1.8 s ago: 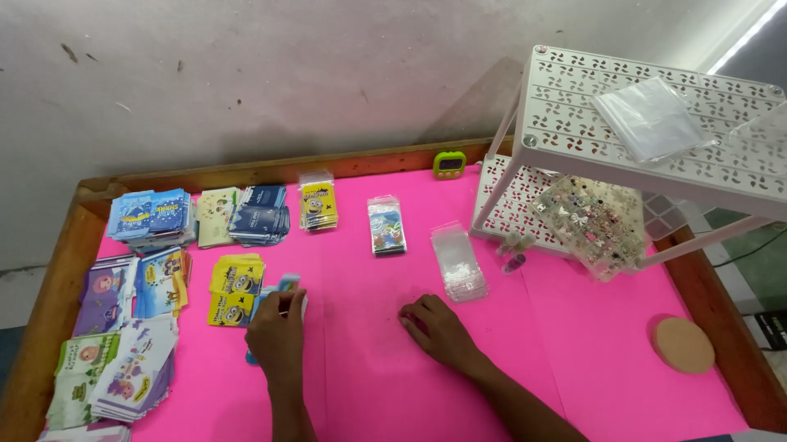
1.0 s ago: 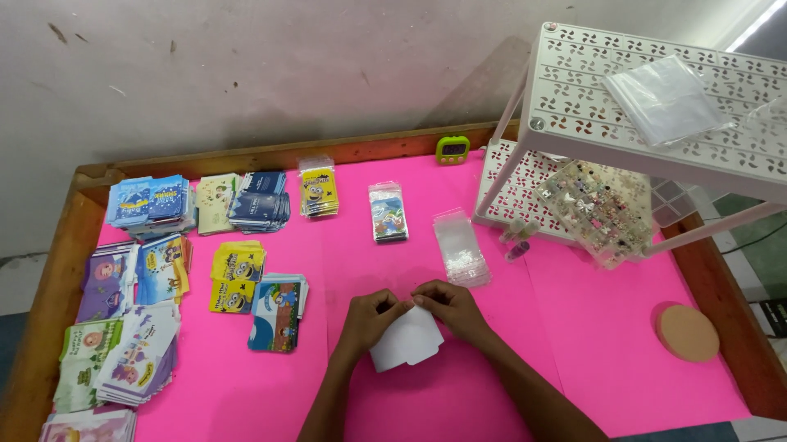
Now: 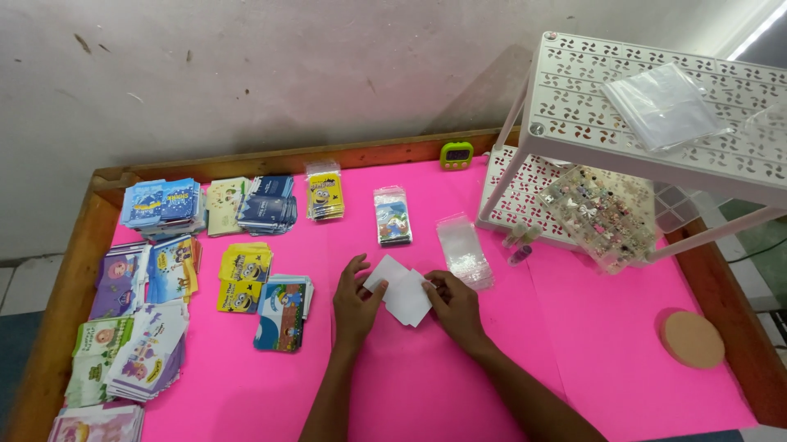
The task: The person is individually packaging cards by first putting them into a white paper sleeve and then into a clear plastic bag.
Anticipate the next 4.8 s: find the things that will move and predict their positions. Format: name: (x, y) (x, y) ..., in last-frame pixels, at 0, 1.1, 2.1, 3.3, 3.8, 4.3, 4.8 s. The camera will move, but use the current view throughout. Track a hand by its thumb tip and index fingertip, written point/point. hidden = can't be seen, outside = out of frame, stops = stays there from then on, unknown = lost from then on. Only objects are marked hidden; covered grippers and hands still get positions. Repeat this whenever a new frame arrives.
small purple glue stick: (520, 254) (520, 254) (520, 254) (443, 302) (442, 307) (442, 312) (437, 288)
left hand: (386, 282)/(364, 255) (384, 268)/(368, 259) (391, 275)/(380, 255) (403, 294)/(405, 279) (405, 296)/(404, 277) (407, 296)/(405, 277) (408, 297)/(399, 281)
right hand: (426, 285)/(426, 279) (424, 293)/(419, 286) (426, 296)/(424, 288) (428, 302)/(436, 288) (432, 308)/(435, 299) (431, 312)/(435, 304) (428, 290)/(431, 282)

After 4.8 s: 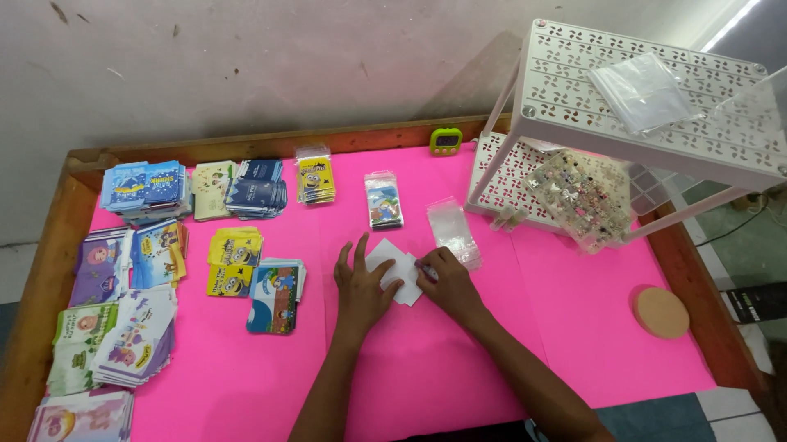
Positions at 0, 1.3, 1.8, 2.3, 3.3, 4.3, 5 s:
small purple glue stick: (428, 270) (423, 305) (423, 306) (425, 302) (414, 260) (425, 302) (422, 268)
left hand: (400, 279)/(391, 264) (399, 278)/(390, 262) (399, 278)/(391, 263) (397, 278)/(396, 266) (397, 279)/(404, 272) stops
right hand: (419, 272)/(422, 264) (413, 307)/(414, 300) (412, 312)/(414, 302) (413, 306)/(416, 297) (405, 263)/(409, 255) (414, 306)/(414, 298) (414, 273)/(417, 264)

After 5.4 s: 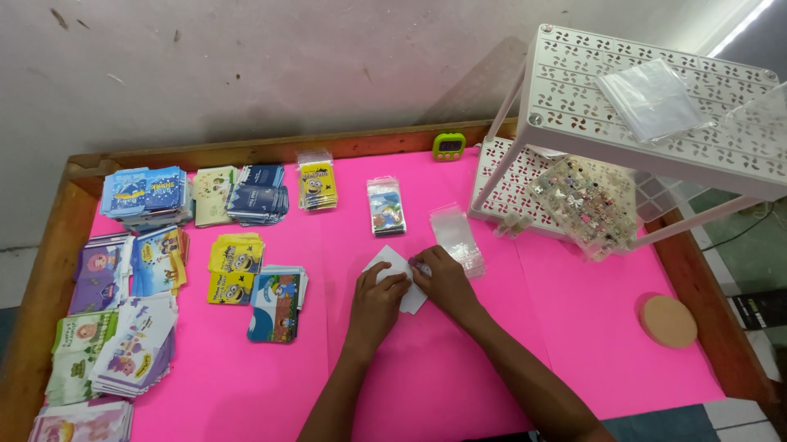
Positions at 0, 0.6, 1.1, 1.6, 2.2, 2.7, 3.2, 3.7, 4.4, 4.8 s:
small purple glue stick: (422, 268) (433, 309) (439, 301) (431, 276) (437, 285) (441, 297) (431, 279) (422, 267) (437, 299) (437, 295)
right hand: (414, 271)/(417, 263) (425, 314)/(427, 305) (429, 307)/(432, 298) (423, 282)/(425, 272) (428, 290)/(430, 278) (431, 303)/(435, 294) (422, 283)/(425, 275) (414, 272)/(415, 264) (426, 304)/(431, 297) (427, 300)/(432, 292)

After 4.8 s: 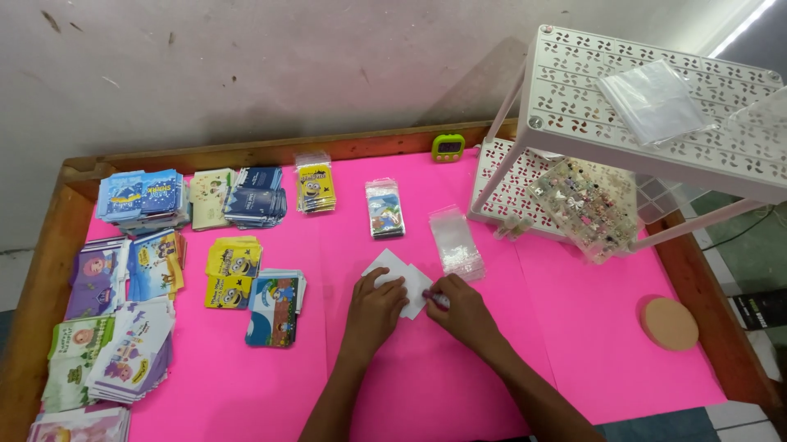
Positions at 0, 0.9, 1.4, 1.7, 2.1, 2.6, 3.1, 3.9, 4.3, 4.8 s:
small purple glue stick: (438, 298) (431, 281) (441, 301) (428, 323) (427, 276) (422, 273) (429, 320) (433, 285) (431, 283) (436, 293)
right hand: (427, 303)/(433, 295) (421, 285)/(425, 277) (432, 304)/(436, 296) (420, 327)/(422, 318) (418, 279)/(421, 273) (411, 276)/(417, 270) (421, 324)/(422, 312) (422, 287)/(426, 279) (420, 285)/(426, 278) (429, 297)/(435, 290)

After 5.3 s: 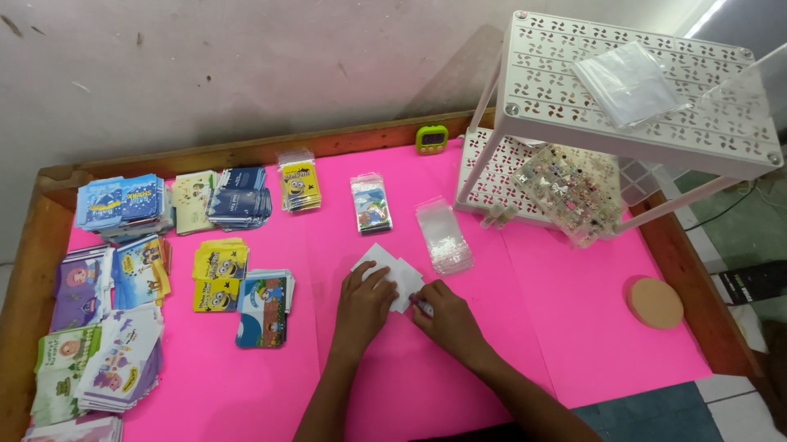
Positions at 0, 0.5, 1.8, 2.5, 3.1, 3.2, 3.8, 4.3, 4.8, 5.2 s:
small purple glue stick: (423, 304) (476, 263) (496, 235) stops
left hand: (394, 295)/(393, 288) (393, 300)/(401, 283) (407, 326)/(397, 284) (391, 308)/(394, 287) (381, 317)/(391, 288) stops
right hand: (415, 311)/(418, 300) (468, 268)/(467, 263) (439, 300)/(443, 286) (413, 306)/(413, 301) (392, 317)/(406, 324) (395, 318)/(405, 323) (418, 312)/(427, 317) (392, 316)/(402, 322) (425, 307)/(431, 313) (397, 317)/(404, 323)

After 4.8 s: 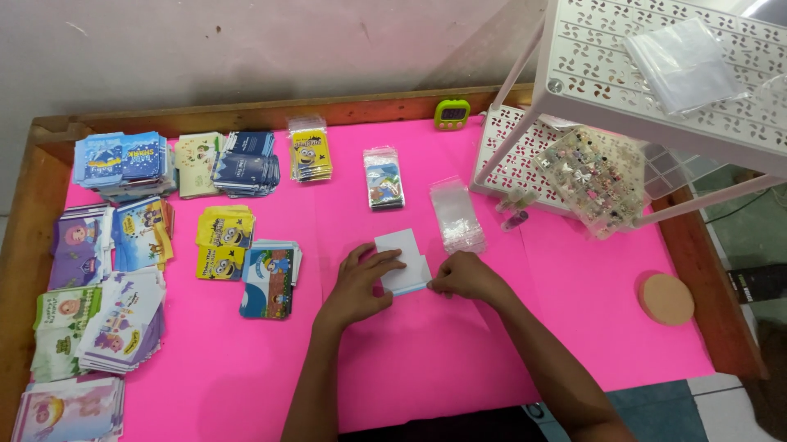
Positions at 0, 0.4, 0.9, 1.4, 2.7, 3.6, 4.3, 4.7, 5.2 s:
white-backed printed paper sleeve: (402, 262) (402, 260) (404, 277) (411, 292) (414, 293) (409, 288) (411, 292) (414, 297) (415, 300)
left hand: (387, 298)/(402, 267) (392, 296)/(405, 261) (408, 294)/(402, 280) (406, 276)/(410, 267) (409, 278)/(405, 269) (408, 276)/(402, 262) (407, 270)/(407, 263) (411, 265)/(407, 269) (415, 265)/(411, 269)
right hand: (435, 288)/(441, 294) (407, 296)/(413, 302) (427, 275)/(428, 259) (425, 279)/(419, 269) (422, 271)/(425, 273) (427, 277)/(426, 263) (427, 278)/(424, 264) (419, 269)/(419, 265) (422, 254)/(419, 263)

